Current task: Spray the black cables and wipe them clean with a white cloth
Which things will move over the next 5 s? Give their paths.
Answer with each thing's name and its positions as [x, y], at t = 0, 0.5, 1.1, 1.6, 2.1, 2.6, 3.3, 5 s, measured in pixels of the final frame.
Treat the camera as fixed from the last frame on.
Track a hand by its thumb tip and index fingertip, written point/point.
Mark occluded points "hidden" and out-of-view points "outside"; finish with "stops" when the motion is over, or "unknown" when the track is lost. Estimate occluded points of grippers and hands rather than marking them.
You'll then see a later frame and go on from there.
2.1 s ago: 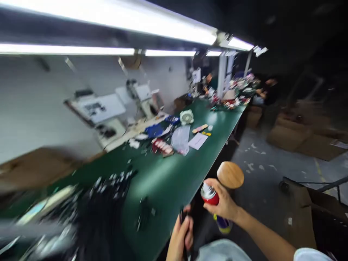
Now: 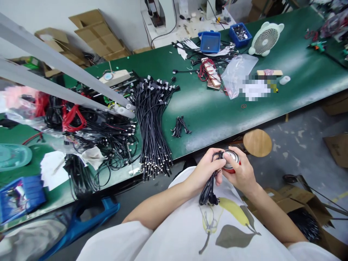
red-topped spray can: [231, 162] [230, 162] [231, 165] [247, 167] [256, 178] [233, 162] [245, 172] [243, 173]
coiled black cable: [210, 182] [211, 182] [213, 183] [215, 145] [216, 124] [211, 126] stops
coiled black cable: hidden hidden hidden hidden hidden hidden [206, 167] [214, 190]
right hand: [223, 166]/[225, 155] [222, 166]/[225, 155] [223, 170]/[227, 159] [239, 168]/[248, 157] [250, 176]/[257, 166] [227, 164]/[235, 153] [235, 174]/[248, 166] [232, 177]/[243, 168]

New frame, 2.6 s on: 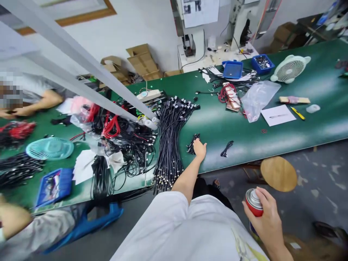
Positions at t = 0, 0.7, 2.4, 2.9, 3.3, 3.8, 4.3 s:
red-topped spray can: [254, 204] [274, 228] [272, 230] [267, 219] [265, 212] [257, 207] [254, 214]
coiled black cable: hidden [224, 204] [233, 240] [220, 151] [222, 147] stops
left hand: [206, 143]/[202, 140] [246, 209]/[245, 189] [263, 248]/[266, 211] [228, 147]/[225, 145] unknown
right hand: [247, 203]/[257, 192] [259, 224]/[279, 222] [256, 227]/[274, 226] [257, 216]/[271, 206] [255, 209]/[269, 198] [249, 206]/[260, 195] [244, 212]/[257, 201]

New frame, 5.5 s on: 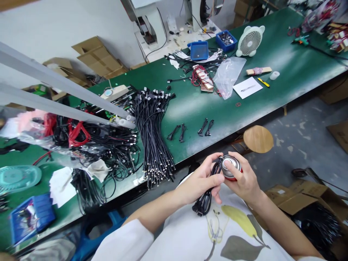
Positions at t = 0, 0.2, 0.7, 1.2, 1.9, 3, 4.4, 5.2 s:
red-topped spray can: [231, 168] [231, 166] [237, 165] [237, 161] [232, 159] [230, 170] [228, 163] [225, 166]
coiled black cable: [208, 188] [208, 184] [194, 135] [203, 124] hidden hidden hidden hidden
coiled black cable: [182, 133] [182, 133] [182, 133] [182, 133] [197, 146] [202, 189] [199, 126] hidden
coiled black cable: [173, 133] [173, 133] [173, 133] [173, 133] [173, 133] [173, 133] [173, 133] [201, 155]
left hand: [225, 178]/[226, 156] [226, 173]/[225, 153] [198, 127]/[197, 126] [199, 122]/[197, 116] [200, 129]/[202, 124] [217, 163]/[222, 159] [197, 120]/[196, 116] [196, 147]/[204, 140]
right hand: [224, 173]/[226, 163] [224, 171]/[228, 162] [231, 167]/[237, 155] [231, 163]/[238, 150] [228, 162]/[231, 149] [221, 174]/[223, 167] [225, 166]/[228, 154] [219, 169]/[221, 160]

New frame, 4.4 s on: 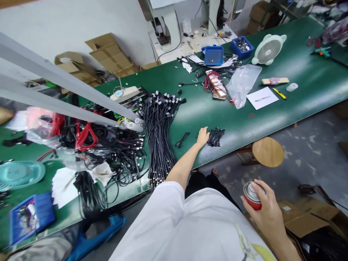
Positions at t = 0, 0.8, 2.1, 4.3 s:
red-topped spray can: [252, 196] [257, 210] [271, 225] hidden
coiled black cable: [182, 139] [217, 177] [228, 223] hidden
left hand: [210, 132]/[209, 128] [224, 183]/[228, 169] [272, 259]/[260, 210] unknown
right hand: [246, 197]/[253, 186] [246, 209]/[256, 205] [256, 222]/[268, 227] unknown

